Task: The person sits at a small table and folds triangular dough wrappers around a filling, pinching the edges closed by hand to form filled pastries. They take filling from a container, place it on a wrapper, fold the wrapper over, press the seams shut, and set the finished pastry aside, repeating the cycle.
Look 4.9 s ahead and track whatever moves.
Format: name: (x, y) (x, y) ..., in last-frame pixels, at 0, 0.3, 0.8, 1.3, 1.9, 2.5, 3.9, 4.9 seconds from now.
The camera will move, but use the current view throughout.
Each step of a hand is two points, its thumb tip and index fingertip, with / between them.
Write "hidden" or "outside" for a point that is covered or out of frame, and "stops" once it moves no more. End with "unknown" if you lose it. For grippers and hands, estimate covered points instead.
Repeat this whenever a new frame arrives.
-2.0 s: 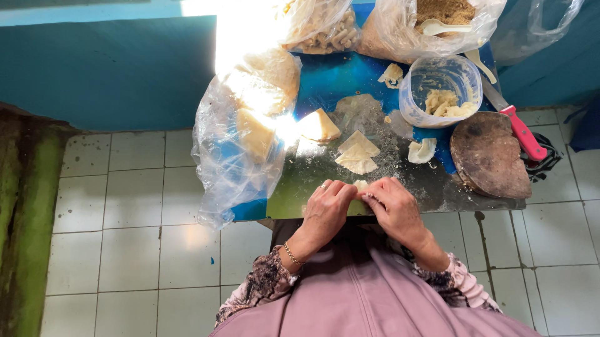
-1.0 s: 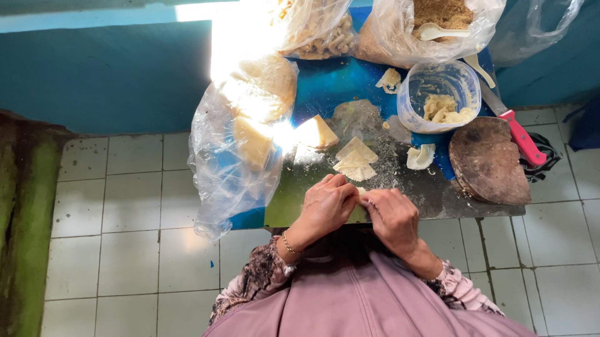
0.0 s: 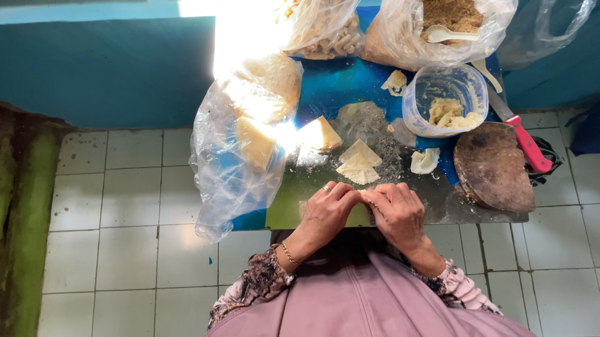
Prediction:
small rolled pastry: (362, 194) (360, 196) (370, 124) hidden hidden hidden hidden hidden
white plastic spoon: (448, 35) (448, 35) (448, 35) (448, 35) (442, 32) (474, 22) (362, 171) (440, 27)
left hand: (354, 203)/(358, 197) (357, 200)/(356, 192) (359, 187)/(353, 188) (366, 195)/(362, 183) (366, 198)/(358, 191) (373, 198)/(372, 176) (344, 177)/(344, 170) (350, 168)/(347, 164)
right hand: (367, 199)/(366, 192) (370, 202)/(365, 190) (382, 118)/(373, 115) (459, 8)/(472, 4) (466, 24)/(465, 29) (507, 21)/(501, 23) (393, 182)/(385, 170) (384, 156)/(390, 153)

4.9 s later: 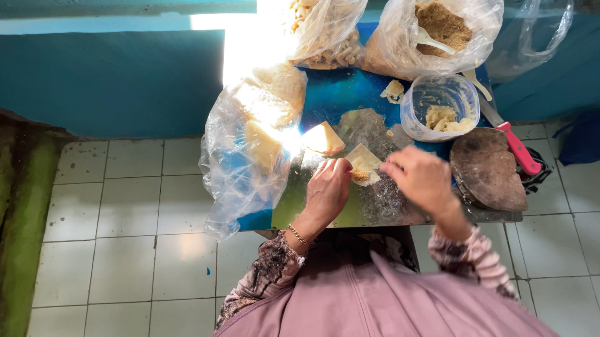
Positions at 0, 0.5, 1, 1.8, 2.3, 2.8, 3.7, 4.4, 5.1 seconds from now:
left hand: (350, 174)/(347, 170) (351, 180)/(352, 173) (353, 181)/(354, 173) (350, 179)/(353, 178) (355, 192)/(352, 191) (353, 206)/(354, 201) (354, 197)/(354, 197) (351, 201)/(355, 197) (349, 206)/(356, 195)
right hand: (383, 162)/(388, 159) (374, 181)/(382, 176) (369, 180)/(371, 173) (365, 183)/(362, 177) (362, 192)/(364, 186) (364, 199)/(362, 194) (364, 194)/(367, 189) (409, 165)/(412, 149) (380, 192)/(361, 186)

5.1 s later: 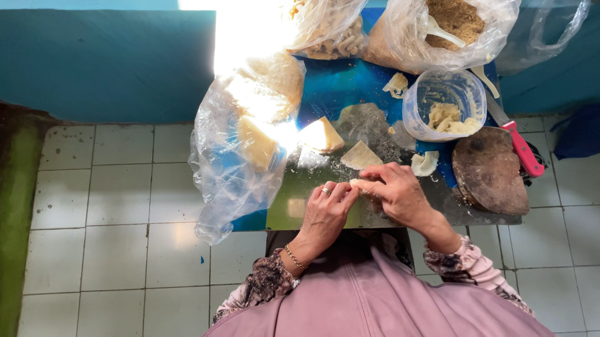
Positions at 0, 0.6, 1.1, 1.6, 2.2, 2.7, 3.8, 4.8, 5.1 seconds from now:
triangular dough wrapper: (355, 183) (353, 186) (354, 170) hidden hidden hidden hidden hidden hidden
torn white wrapper scrap: (425, 164) (425, 164) (425, 164) (425, 164) (425, 164) (425, 164) (425, 164) (371, 181) (366, 182)
left hand: (346, 202)/(354, 190) (352, 191)/(350, 180) (346, 178)/(346, 165) (350, 177)/(352, 167) (353, 183)/(354, 164) (354, 184)/(355, 165) (354, 187)/(356, 169) (364, 183)/(365, 171) (354, 179)/(354, 166)
right hand: (377, 188)/(358, 181) (361, 190)/(361, 182) (361, 168)/(359, 157) unknown

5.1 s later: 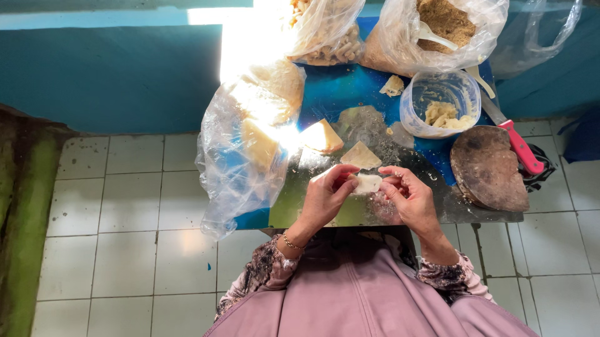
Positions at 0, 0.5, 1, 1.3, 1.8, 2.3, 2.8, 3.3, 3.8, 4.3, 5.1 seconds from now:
white plastic spoon: (435, 37) (435, 37) (435, 37) (435, 37) (435, 37) (429, 29) (453, 33) (376, 153) (371, 157) (439, 66) (439, 44)
torn white wrapper scrap: (367, 183) (359, 173) (363, 172) (363, 172) (363, 172) (363, 172) (363, 172) hidden hidden hidden hidden
left hand: (357, 181)/(356, 169) (347, 174)/(347, 157) (345, 181)/(349, 174) (346, 181)/(349, 177) (352, 180)/(352, 175) (353, 185)/(356, 177) (352, 184)/(358, 176) (339, 170)/(345, 160) (341, 174)/(354, 158) (338, 169)/(338, 158) (343, 155)/(339, 152)
right hand: (383, 185)/(383, 171) (372, 177)/(372, 172) (436, 143)/(436, 137) (449, 123)/(459, 119) (471, 71)/(475, 68) (443, 38)/(446, 42) (473, 38)/(467, 42) (395, 147)/(393, 146) (386, 157)/(385, 154) (457, 72)/(448, 81) (370, 161)/(375, 155)

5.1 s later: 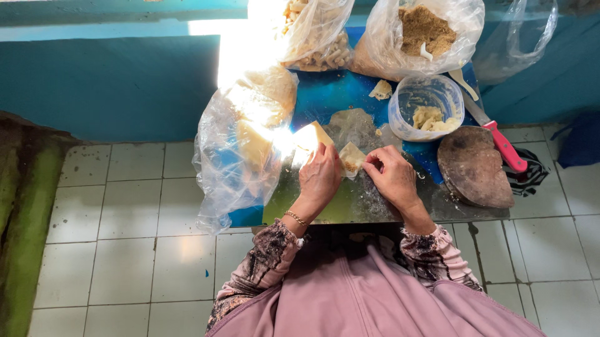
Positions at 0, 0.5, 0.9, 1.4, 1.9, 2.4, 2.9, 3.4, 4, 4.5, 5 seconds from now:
left hand: (337, 159)/(334, 156) (338, 158)/(334, 155) (339, 156)/(334, 153) (341, 157)/(335, 157) (344, 157)/(338, 157) (348, 156)/(342, 154) (347, 157)/(344, 155) (345, 168)/(347, 165) (335, 159)/(335, 157) (344, 165)/(344, 162) (346, 160)/(345, 160)
right hand: (364, 164)/(369, 158) (361, 163)/(367, 157) (359, 168)/(364, 161) (364, 163)/(370, 160) (364, 161)/(368, 154) (362, 161)/(366, 158) (357, 178)/(357, 163) (354, 163)/(359, 159) (353, 166)/(352, 163) (353, 161)/(355, 156) (361, 164)/(357, 157)

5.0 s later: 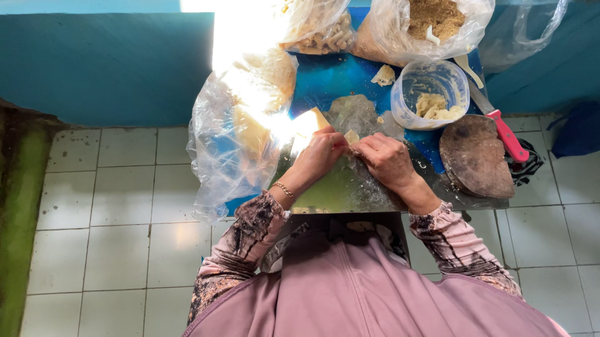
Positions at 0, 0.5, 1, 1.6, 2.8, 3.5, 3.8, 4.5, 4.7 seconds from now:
left hand: (344, 149)/(344, 148) (347, 144)/(345, 145) (350, 152)/(347, 149) (348, 147)/(347, 147) (352, 145)/(352, 142) (335, 158)/(337, 152) (333, 168)/(336, 162) stops
right hand: (360, 152)/(355, 146) (359, 147)/(356, 140) (358, 146)/(358, 142) (358, 149)/(361, 144) (358, 144)/(357, 137) (361, 149)/(354, 125) (359, 137)/(356, 111) (342, 42)/(341, 41) (327, 133)/(330, 122)

